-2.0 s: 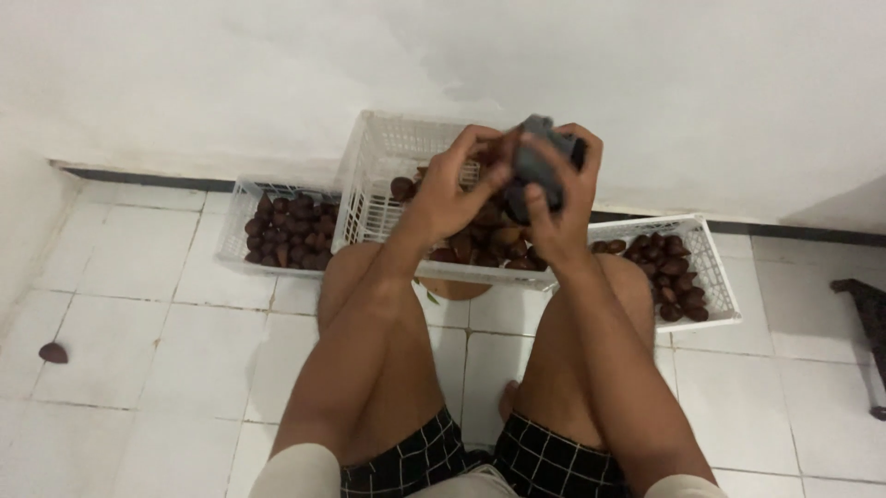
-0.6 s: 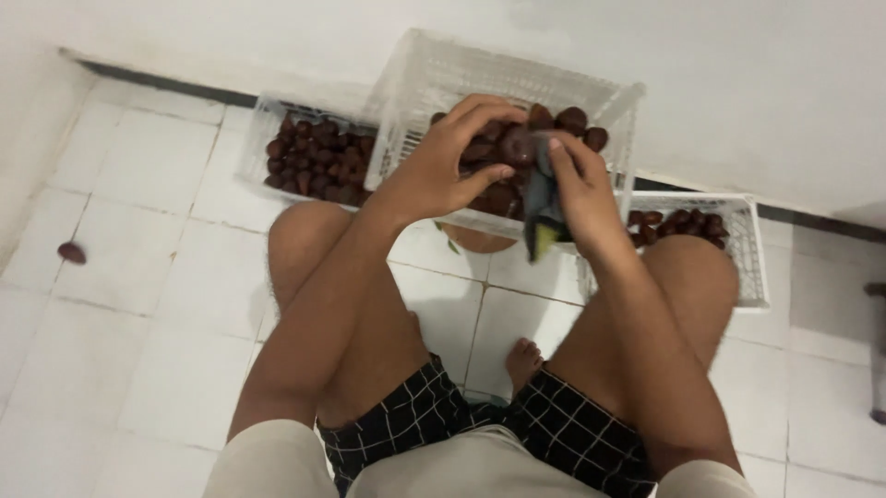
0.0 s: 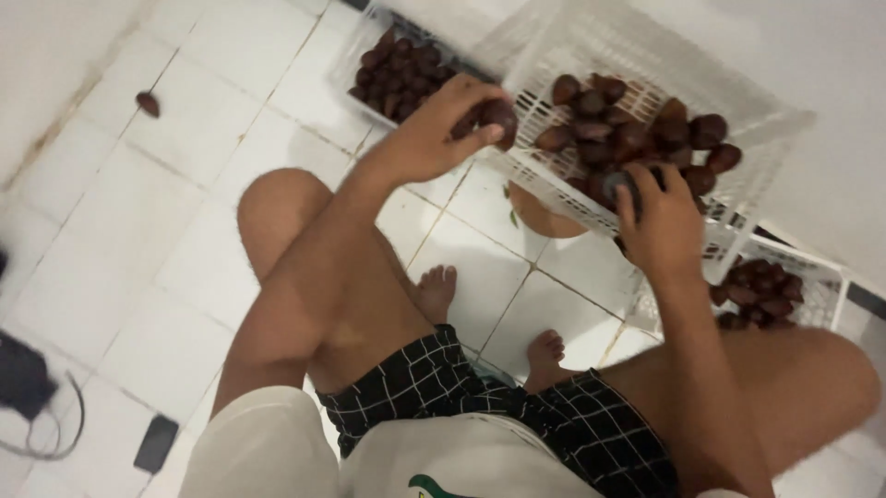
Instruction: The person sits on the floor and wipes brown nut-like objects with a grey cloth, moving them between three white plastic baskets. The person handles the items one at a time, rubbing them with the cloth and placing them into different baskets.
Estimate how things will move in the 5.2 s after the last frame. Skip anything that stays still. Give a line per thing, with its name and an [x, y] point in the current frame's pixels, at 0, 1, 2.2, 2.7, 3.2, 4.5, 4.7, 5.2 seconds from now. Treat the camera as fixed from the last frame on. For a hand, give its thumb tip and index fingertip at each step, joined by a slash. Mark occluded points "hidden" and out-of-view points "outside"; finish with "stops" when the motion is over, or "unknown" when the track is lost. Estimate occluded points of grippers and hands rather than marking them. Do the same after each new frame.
grey cloth: [622, 191] [611, 196] [601, 201] [662, 236] outside [854, 208] [861, 212] [866, 208]
brown salak fruit: [497, 123] [440, 142] hidden hidden hidden hidden hidden hidden
brown salak fruit: [555, 138] [555, 138] [555, 138] [656, 134] outside [835, 141] [830, 147] [811, 147]
left hand: [499, 131]/[512, 101] [431, 134]/[432, 145] unknown
right hand: [622, 187]/[628, 166] [606, 187]/[606, 172] [595, 197]/[597, 184] [655, 252]/[669, 211] outside [859, 161]/[864, 155] [864, 166]/[870, 157] [877, 167]/outside

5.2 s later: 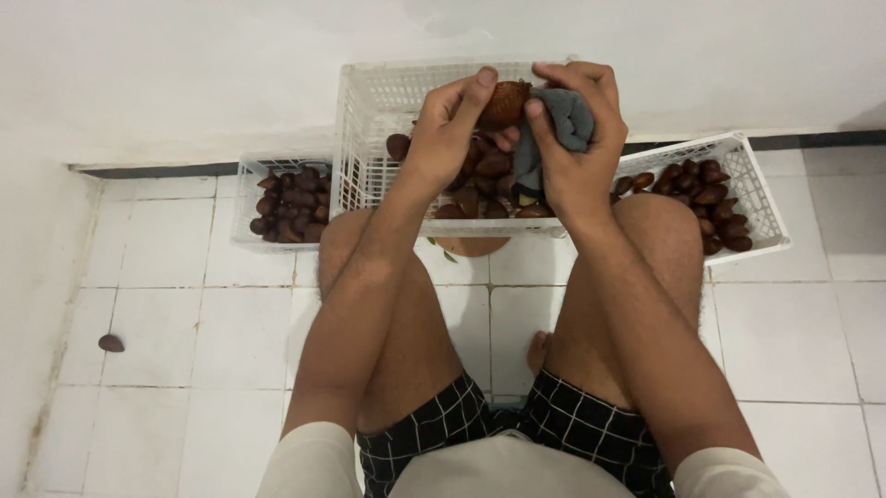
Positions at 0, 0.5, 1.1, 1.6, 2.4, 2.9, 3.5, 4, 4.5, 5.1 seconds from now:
grey cloth: [558, 125] [554, 125] [550, 134] [546, 142] [573, 105] [568, 109] [533, 117] [573, 102] [568, 102] [566, 131]
brown salak fruit: [504, 104] [503, 109] [502, 106] [500, 110] [492, 81] [490, 69] [500, 87] [508, 76] stops
left hand: [492, 74]/[514, 115] [501, 86]/[500, 114] [490, 93]/[519, 86] [484, 93]/[521, 88] [498, 101]/[478, 59] [483, 80]/[478, 48] [509, 110]/[510, 69] [498, 95]/[483, 51] [497, 100]/[485, 60] [500, 104]/[473, 60]
right hand: [533, 96]/[537, 69] [524, 102]/[521, 92] [511, 110]/[514, 94] [520, 115]/[511, 94] [581, 66]/[587, 71] [577, 74]/[585, 73] [553, 127]/[535, 79] [576, 79]/[580, 64] [570, 80]/[575, 66] [528, 110]/[542, 82]

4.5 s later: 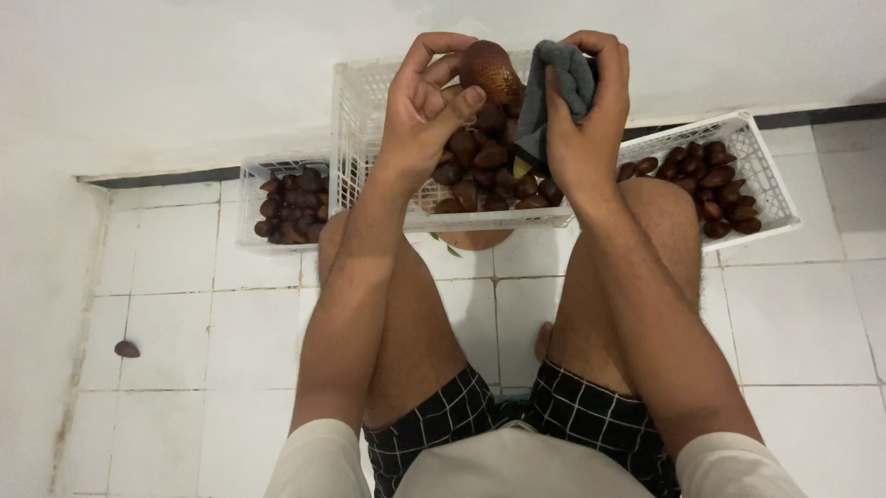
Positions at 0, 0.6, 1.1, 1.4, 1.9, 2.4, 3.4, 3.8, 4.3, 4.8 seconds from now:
grey cloth: [556, 89] [554, 119] [554, 121] [550, 121] [544, 126] [537, 131] [534, 104] [531, 116] [480, 136] [402, 162]
brown salak fruit: [489, 72] [488, 71] [492, 78] [490, 80] [488, 82] [485, 88] [495, 93] [475, 86] [403, 120] [344, 123]
left hand: [485, 90]/[471, 50] [488, 94]/[458, 52] [491, 102]/[461, 64] [489, 102]/[462, 68] [489, 102]/[462, 72] [481, 105]/[458, 78] [493, 108]/[496, 71] [473, 102]/[486, 56] [431, 134]/[390, 55] [370, 141]/[331, 126]
right hand: [557, 67]/[562, 51] [514, 99]/[527, 70] [520, 88]/[525, 71] [519, 89]/[518, 73] [515, 94]/[515, 75] [506, 102]/[506, 73] [541, 76]/[533, 58] [550, 78]/[535, 59] [482, 119]/[463, 93] [407, 156]/[393, 125]

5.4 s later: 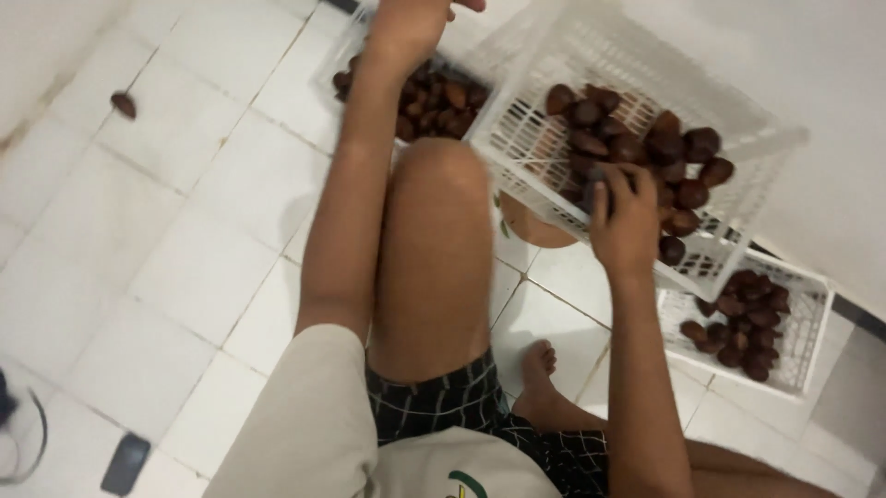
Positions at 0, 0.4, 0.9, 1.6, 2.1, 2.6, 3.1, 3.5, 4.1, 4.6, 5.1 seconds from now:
grey cloth: [595, 190] [592, 179] [602, 185] [641, 175] [690, 175] [767, 208] [789, 190] [734, 209] [780, 206] [770, 210] [827, 223]
brown salak fruit: [559, 100] [559, 100] [559, 100] [590, 119] [625, 141] [696, 175] [710, 174] [713, 201] [717, 173] [722, 168] [742, 190]
right hand: [600, 182]/[603, 167] [598, 181]/[598, 166] [604, 181]/[606, 164] [635, 182]/[671, 164] [697, 180]/[746, 150] [748, 229]/[752, 169] [760, 206]/[779, 155] [779, 186]/[759, 166] [790, 193]/[775, 171] [727, 179]/[769, 172] [798, 227]/outside

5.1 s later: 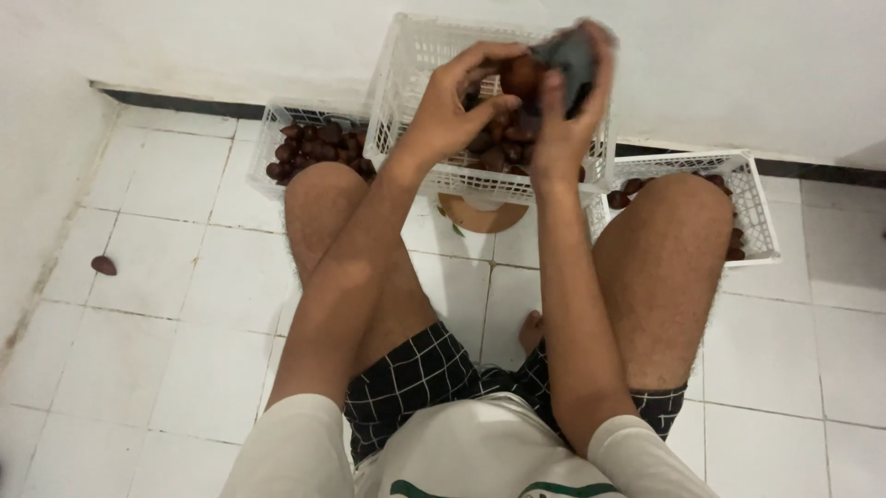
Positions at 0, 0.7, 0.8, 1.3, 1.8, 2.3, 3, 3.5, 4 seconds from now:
grey cloth: [568, 66] [549, 72] [552, 72] [556, 60] [537, 67] [529, 55] [499, 98] [486, 98] [462, 141]
brown salak fruit: [521, 77] [514, 65] [500, 64] [496, 65] [497, 83] [488, 69] [475, 50] [458, 52] hidden
left hand: [516, 92]/[523, 52] [511, 88]/[515, 47] [501, 81]/[506, 42] [496, 86]/[500, 50] [506, 95]/[504, 74] [477, 104]/[502, 49] [483, 76]/[473, 38] [433, 44]/[461, 6] [279, 111]/[250, 90]
right hand: [546, 76]/[593, 27] [553, 87]/[538, 43] [575, 96]/[562, 54] [581, 79]/[572, 35] [517, 71]/[499, 48] [503, 87]/[487, 56] [545, 88]/[541, 42] [520, 84]/[522, 42] [458, 141]/[453, 133]

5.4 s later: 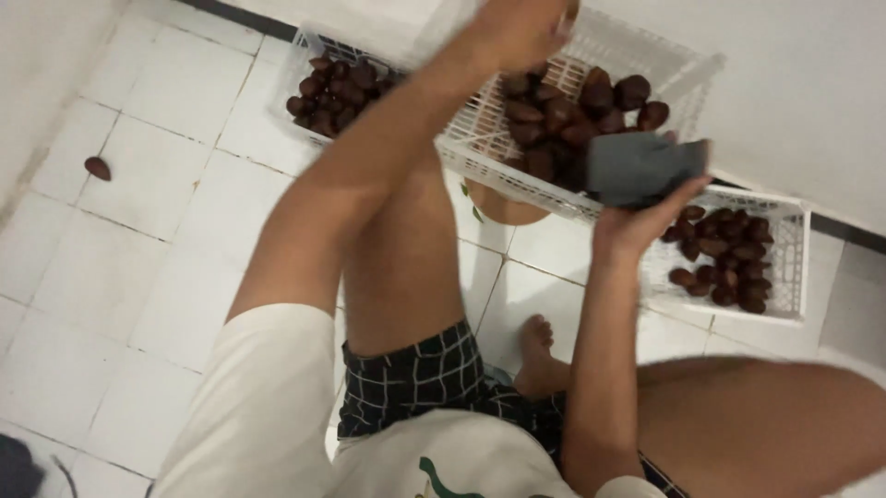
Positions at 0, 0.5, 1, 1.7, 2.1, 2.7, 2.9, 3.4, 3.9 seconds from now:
grey cloth: [642, 166] [763, 183] [732, 214] [811, 131] [788, 59] [738, 80] [663, 64] [710, 32] [698, 36]
elongated brown salak fruit: hidden hidden [586, 85] [655, 55] [663, 70] [679, 40] [671, 27] [657, 3] [649, 51]
left hand: [570, 31]/[562, 23] [505, 116]/[532, 95] [584, 108]/[598, 58] [673, 78]/outside [666, 108]/[694, 46] [675, 34]/[697, 20] [675, 65]/outside outside [642, 51]/[661, 24]
right hand: [703, 184]/[694, 145] [784, 183]/[810, 156] [758, 212]/[781, 187] [806, 108]/outside [809, 49]/outside [807, 70]/[832, 7] [621, 70]/[635, 37] [726, 14]/outside [730, 23]/outside

